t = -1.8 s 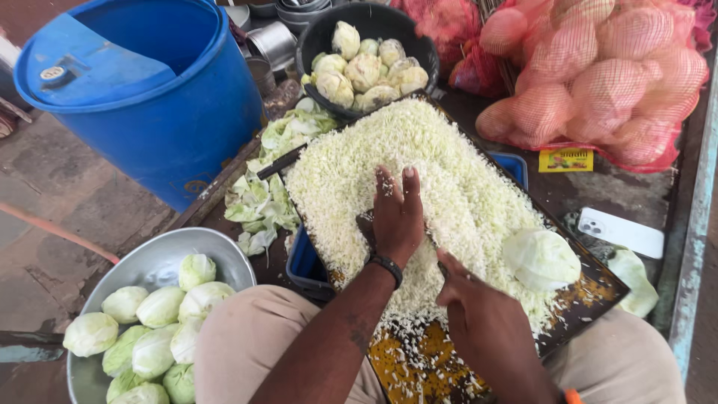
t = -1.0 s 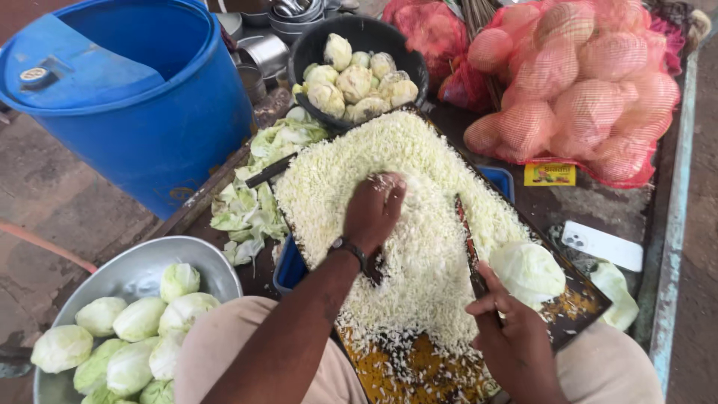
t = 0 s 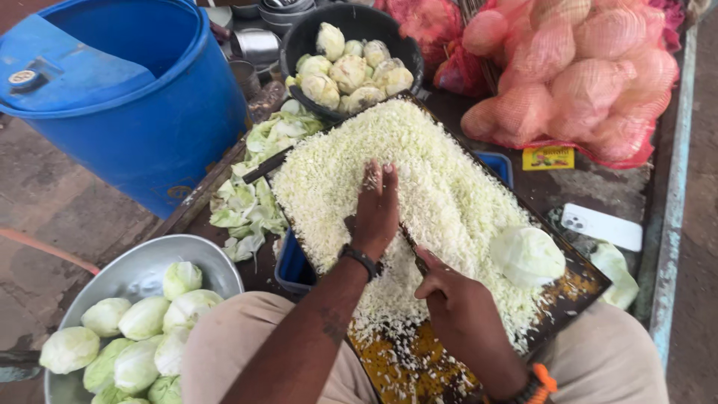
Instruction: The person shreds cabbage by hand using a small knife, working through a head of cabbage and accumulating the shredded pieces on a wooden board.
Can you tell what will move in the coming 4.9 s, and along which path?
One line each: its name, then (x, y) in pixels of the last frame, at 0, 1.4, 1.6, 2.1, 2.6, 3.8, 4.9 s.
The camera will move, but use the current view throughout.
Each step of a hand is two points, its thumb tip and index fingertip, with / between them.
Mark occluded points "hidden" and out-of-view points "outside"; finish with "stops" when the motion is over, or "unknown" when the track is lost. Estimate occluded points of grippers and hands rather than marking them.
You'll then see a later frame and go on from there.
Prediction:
small knife with orange-stained blade: (414, 249) (423, 243) (412, 254) (406, 261) (495, 241) (498, 235) (465, 252)
left hand: (393, 170)/(386, 162) (395, 179)/(358, 173) (389, 179)/(358, 174) (382, 179)/(349, 168) (444, 238)/(435, 207) (414, 166)/(407, 140) (393, 224)/(393, 167)
right hand: (433, 291)/(426, 295) (444, 294)/(436, 296) (429, 294)/(424, 298) (425, 300)/(417, 298) (503, 301)/(500, 306) (502, 300)/(498, 304) (480, 317)/(475, 314)

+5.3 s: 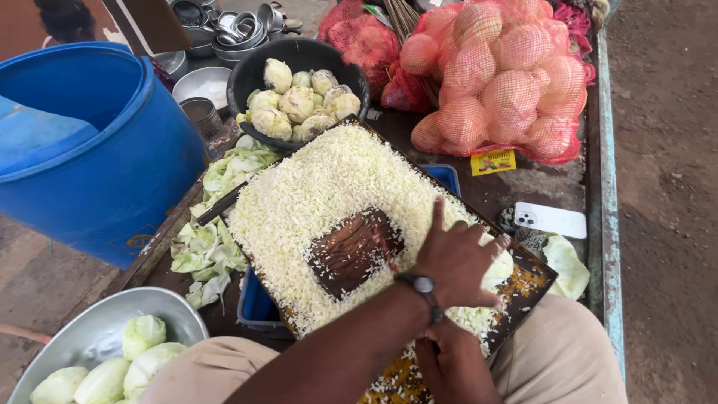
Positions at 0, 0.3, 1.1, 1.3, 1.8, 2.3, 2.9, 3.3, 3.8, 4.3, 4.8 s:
small knife with orange-stained blade: (396, 273) (361, 283) (405, 277) (402, 278) (394, 283) (386, 293) (396, 308) (388, 311) stops
peeled pale green cabbage head: (489, 265) (497, 254) (355, 248) stops
left hand: (493, 305)/(500, 236) (497, 295)/(509, 233) (363, 276)/(350, 217) (358, 274)/(339, 221) (338, 244)/(348, 225) (345, 226)/(345, 225) (339, 248)/(343, 228) (342, 253)/(342, 231) (341, 258)/(341, 234) (340, 254)/(340, 234) (342, 259)/(331, 244)
right hand: (426, 341)/(415, 334) (403, 356)/(393, 348) (427, 338)/(420, 332) (425, 340)/(419, 334) (421, 342)/(409, 336) (418, 355)/(410, 355) (430, 384)/(426, 387) (420, 383)/(416, 385) (430, 390)/(424, 394) (427, 396)/(422, 399) (434, 396)/(427, 398)

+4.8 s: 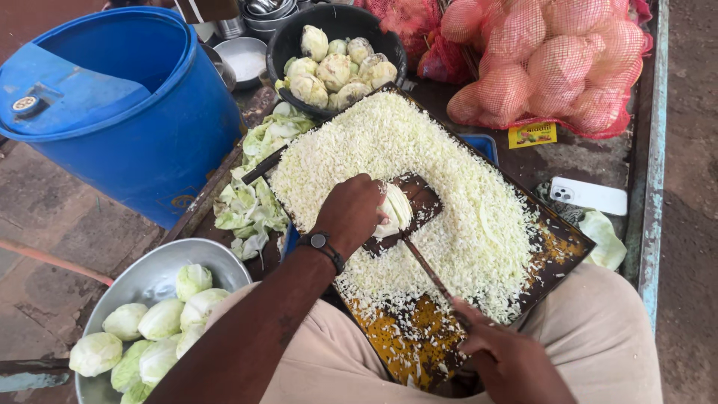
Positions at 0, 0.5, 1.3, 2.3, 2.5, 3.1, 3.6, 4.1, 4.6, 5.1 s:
small knife with orange-stained blade: (430, 273) (430, 272) (405, 240) (400, 241) (420, 280) (423, 263) (421, 260) (423, 260) (418, 259) (411, 253)
left hand: (385, 220)/(375, 205) (378, 216)/(377, 200) (371, 214)/(370, 201) (363, 214)/(359, 217) (362, 211)/(354, 218) (367, 211)/(353, 221) (363, 216)/(355, 217) stops
right hand: (474, 345)/(466, 347) (468, 343)/(463, 348) (439, 298)/(434, 298) (435, 303)/(431, 302) (471, 351)/(469, 355) (477, 342)/(469, 345) (472, 335)/(468, 336) (471, 335)/(469, 330) (473, 338)/(464, 332) (465, 330)/(458, 325)

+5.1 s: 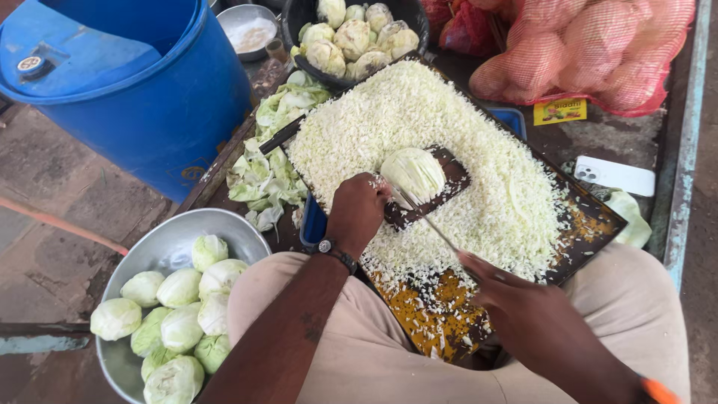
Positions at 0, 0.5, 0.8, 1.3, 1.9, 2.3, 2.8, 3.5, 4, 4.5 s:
small knife with orange-stained blade: (438, 231) (486, 242) (492, 228) (474, 215) (463, 226) (480, 209) (464, 199) (461, 197) (463, 191) (446, 196)
peeled pale green cabbage head: (413, 177) (410, 180) (421, 181) (420, 179) (422, 181) (422, 187) (419, 186) (423, 193) (424, 190) (421, 186)
left hand: (388, 193)/(381, 194) (384, 182)/(379, 185) (388, 191)/(452, 148) (398, 201)/(413, 151) (401, 201)/(414, 155) (432, 220)/(406, 156) (436, 211)/(408, 175) (425, 172)/(424, 164) (423, 192)/(421, 166) (422, 188)/(417, 170)
right hand: (491, 309)/(484, 305) (522, 319)/(517, 316) (511, 278)/(510, 279) (481, 259)/(483, 260) (483, 273)/(485, 279) (491, 262)/(489, 263) (484, 253)/(477, 249) (484, 242)/(472, 235) (482, 238)/(475, 241) (466, 236)/(460, 237)

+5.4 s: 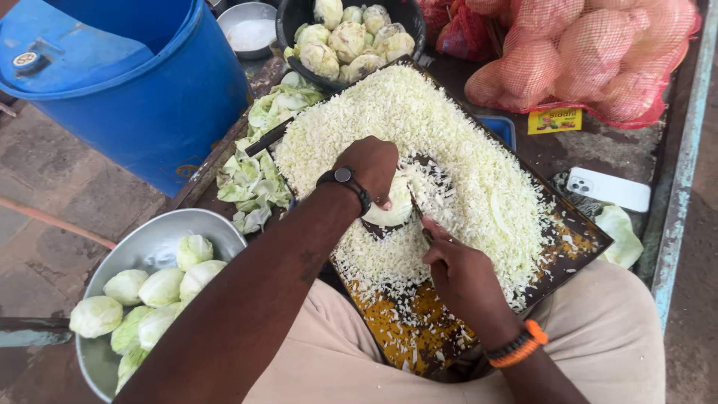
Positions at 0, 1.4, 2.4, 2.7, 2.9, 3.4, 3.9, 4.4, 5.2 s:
small knife with orange-stained blade: (418, 213) (408, 217) (400, 215) (400, 224) (399, 220) (396, 220) (467, 199) (448, 183) (427, 201)
peeled pale green cabbage head: (388, 202) (383, 208) (378, 207) (377, 211) (379, 206) (372, 209) (377, 206) (390, 206) (387, 208)
left hand: (386, 205)/(379, 173) (380, 203)/(378, 175) (381, 205)/(373, 176) (378, 204)/(369, 174) (377, 202)/(370, 175) (376, 205)/(364, 174) (389, 190)/(374, 171) (396, 168)/(397, 168) (397, 167)/(395, 170)
right hand: (433, 259)/(429, 260) (429, 270)/(419, 259) (419, 260)/(412, 259) (415, 261)/(408, 261) (418, 263)/(409, 262) (403, 252)/(404, 254) (479, 258)/(477, 258) (477, 238)/(469, 243) (456, 247)/(451, 246)

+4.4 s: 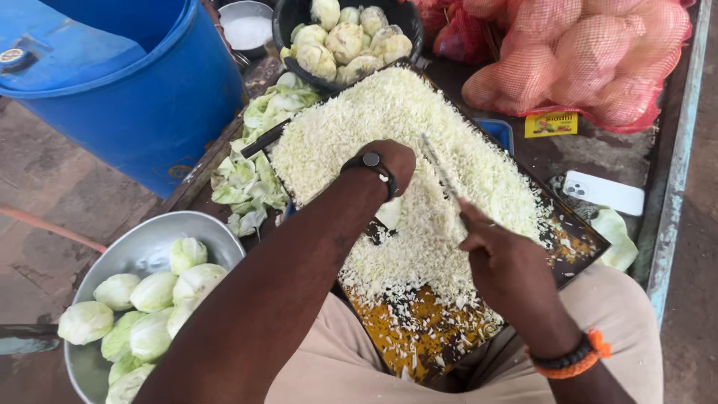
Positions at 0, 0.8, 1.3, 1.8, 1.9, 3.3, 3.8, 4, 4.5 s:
small knife with orange-stained blade: (448, 187) (426, 205) (430, 200) (421, 206) (414, 225) (408, 216) (405, 230) stops
left hand: (395, 172)/(396, 171) (396, 171)/(393, 173) (389, 180)/(390, 178) (389, 176)/(391, 171) (390, 176)/(391, 173) (382, 175)/(385, 174) (382, 195)/(375, 173) (385, 195)/(377, 175) (377, 184)/(378, 186)
right hand: (477, 242)/(469, 248) (455, 251)/(451, 250) (458, 253)/(451, 254) (443, 253)/(437, 257) (433, 254)/(426, 255) (431, 270)/(423, 272) (414, 261)/(409, 263) (414, 267)/(411, 266) (422, 276)/(413, 272)

